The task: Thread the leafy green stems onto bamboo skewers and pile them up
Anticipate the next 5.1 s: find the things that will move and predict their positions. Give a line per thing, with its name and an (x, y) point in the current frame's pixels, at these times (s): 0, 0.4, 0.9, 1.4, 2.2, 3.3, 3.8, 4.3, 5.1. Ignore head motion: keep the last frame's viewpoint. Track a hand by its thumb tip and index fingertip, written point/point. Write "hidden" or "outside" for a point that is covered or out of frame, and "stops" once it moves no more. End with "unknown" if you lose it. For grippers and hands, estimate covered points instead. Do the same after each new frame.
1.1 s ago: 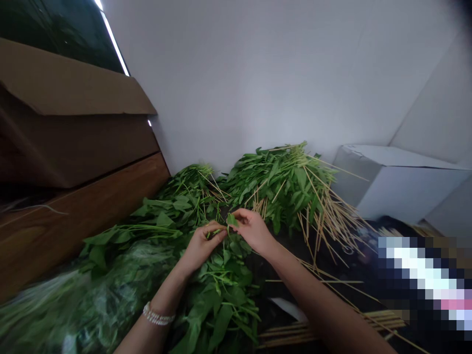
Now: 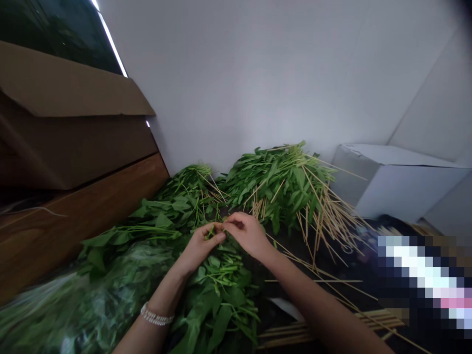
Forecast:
leafy green stem: hidden hidden hidden hidden (204, 251) (221, 218) (221, 226) (211, 224) (221, 230)
left hand: (227, 233)/(226, 230) (225, 228)/(225, 239) (216, 222)/(216, 239) (194, 213)/(198, 215) (207, 218)/(206, 224) (213, 222)/(214, 221) (218, 230)/(222, 229) (186, 214)/(190, 218) (221, 231)/(225, 226)
right hand: (226, 225)/(224, 227) (226, 221)/(228, 227) (230, 218)/(231, 225) (239, 235)/(233, 233) (216, 245)/(204, 248) (238, 207)/(236, 206) (227, 221)/(226, 219) (233, 220)/(229, 217) (229, 225)/(222, 225)

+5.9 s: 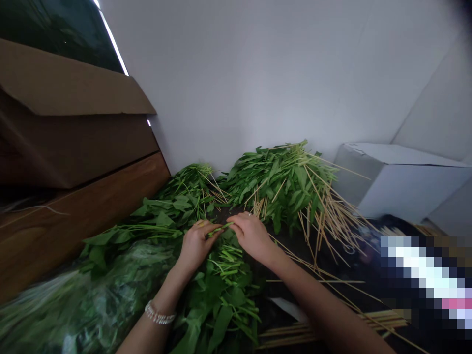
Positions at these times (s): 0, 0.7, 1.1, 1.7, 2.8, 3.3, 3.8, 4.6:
bunch of leafy greens: (131, 236) (131, 236) (131, 236) (131, 236) (131, 236) (127, 235) (114, 203) (185, 214)
left hand: (221, 230)/(223, 227) (193, 218)/(198, 217) (224, 231)/(228, 226) (220, 233)/(221, 238) (240, 257)/(240, 249) unknown
right hand: (231, 227)/(224, 222) (234, 225)/(234, 230) (231, 232)/(230, 232) (225, 233)/(224, 240) (239, 230)/(235, 231) (161, 240)/(160, 220) (148, 204)/(146, 203) (246, 213)/(243, 210)

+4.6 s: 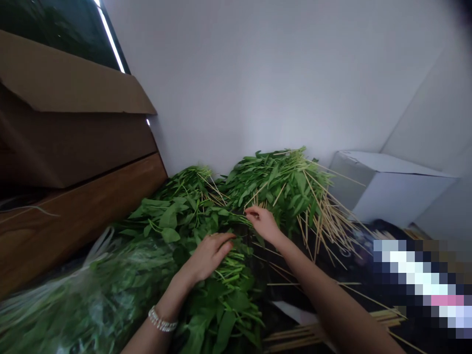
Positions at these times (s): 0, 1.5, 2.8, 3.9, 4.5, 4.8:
bunch of leafy greens: (188, 216) (163, 217) stops
leafy green stem: hidden (212, 209) (212, 211) (217, 214) (216, 223) (218, 225)
left hand: (231, 243)/(237, 239) (220, 227)/(221, 222) (224, 230)/(221, 230) (208, 221)/(209, 217) (207, 225)/(209, 220) (210, 227)/(211, 224)
right hand: (248, 216)/(244, 213) (237, 220)/(240, 222) (223, 237)/(227, 237) (230, 226)/(228, 233) (232, 232)/(228, 237) (234, 230)/(230, 234)

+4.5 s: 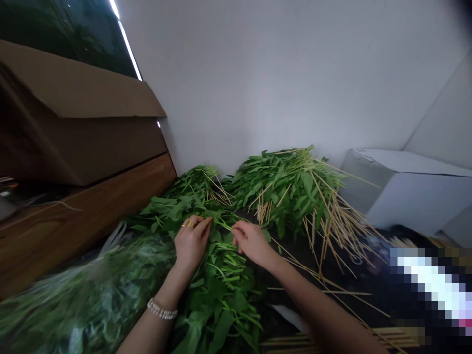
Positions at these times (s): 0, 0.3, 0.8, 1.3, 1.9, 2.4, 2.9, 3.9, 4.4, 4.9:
leafy green stem: (218, 221) (220, 224) (222, 215) (224, 222) (225, 227) (221, 228) (226, 222) (226, 231) (228, 232) (229, 236)
left hand: (210, 223)/(212, 218) (213, 225)/(213, 223) (187, 215)/(188, 215) (217, 228)/(220, 223) (218, 229)/(220, 226) (200, 222)/(203, 223) (213, 224)/(214, 219) (220, 231)/(224, 230) (214, 224)/(221, 221) (230, 240)/(229, 243)
right hand: (233, 231)/(230, 236) (236, 230)/(231, 233) (246, 221)/(241, 229) (239, 224)/(238, 235) (237, 228)/(235, 234) (235, 229)/(233, 235) (242, 226)/(241, 235) (237, 235)/(233, 237) (239, 233)/(237, 237) (236, 240)/(235, 241)

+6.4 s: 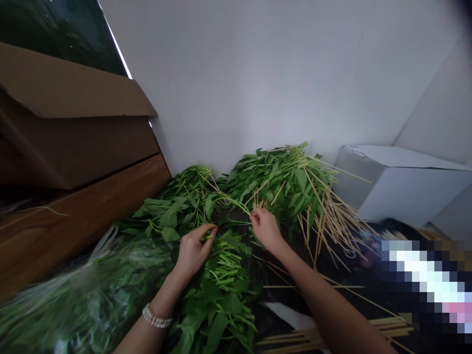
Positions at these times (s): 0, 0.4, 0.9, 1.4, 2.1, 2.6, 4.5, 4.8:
leafy green stem: (227, 199) (226, 201) (213, 206) (214, 216) (218, 224) (226, 213) (229, 216) (224, 223)
left hand: (215, 232)/(218, 229) (212, 229)/(214, 226) (195, 221)/(194, 212) (198, 222)/(202, 215) (204, 227)/(207, 223) unknown
right hand: (253, 217)/(250, 218) (245, 218)/(244, 220) (239, 224)/(240, 224) (238, 228)/(239, 227) (238, 227)/(238, 226) (246, 218)/(245, 220) (245, 220)/(240, 226) (236, 228)/(234, 231)

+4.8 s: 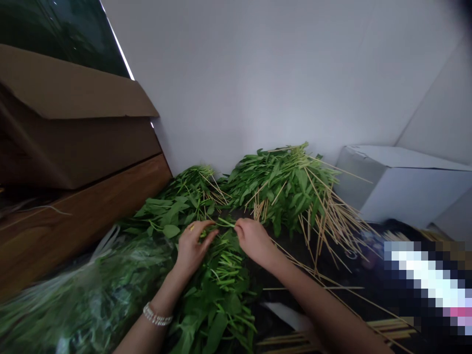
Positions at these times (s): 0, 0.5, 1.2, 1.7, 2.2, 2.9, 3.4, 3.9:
leafy green stem: (225, 223) (223, 234) hidden hidden hidden hidden hidden hidden
thin green stem with leaf: hidden hidden (236, 222) (235, 209) (229, 224) (219, 223) (220, 224) (223, 221)
left hand: (213, 230)/(214, 225) (215, 240)/(224, 237) (216, 232)/(217, 226) (215, 233)/(219, 229) (214, 232)/(217, 228) (209, 228)/(209, 225) (212, 229)/(213, 228) (214, 230)/(216, 227)
right hand: (237, 228)/(235, 231) (231, 240)/(228, 238) (254, 226)/(249, 225) (251, 221)/(247, 220) (243, 221)/(242, 220) (239, 223)/(239, 220) (234, 227)/(230, 225) (239, 221)/(236, 223)

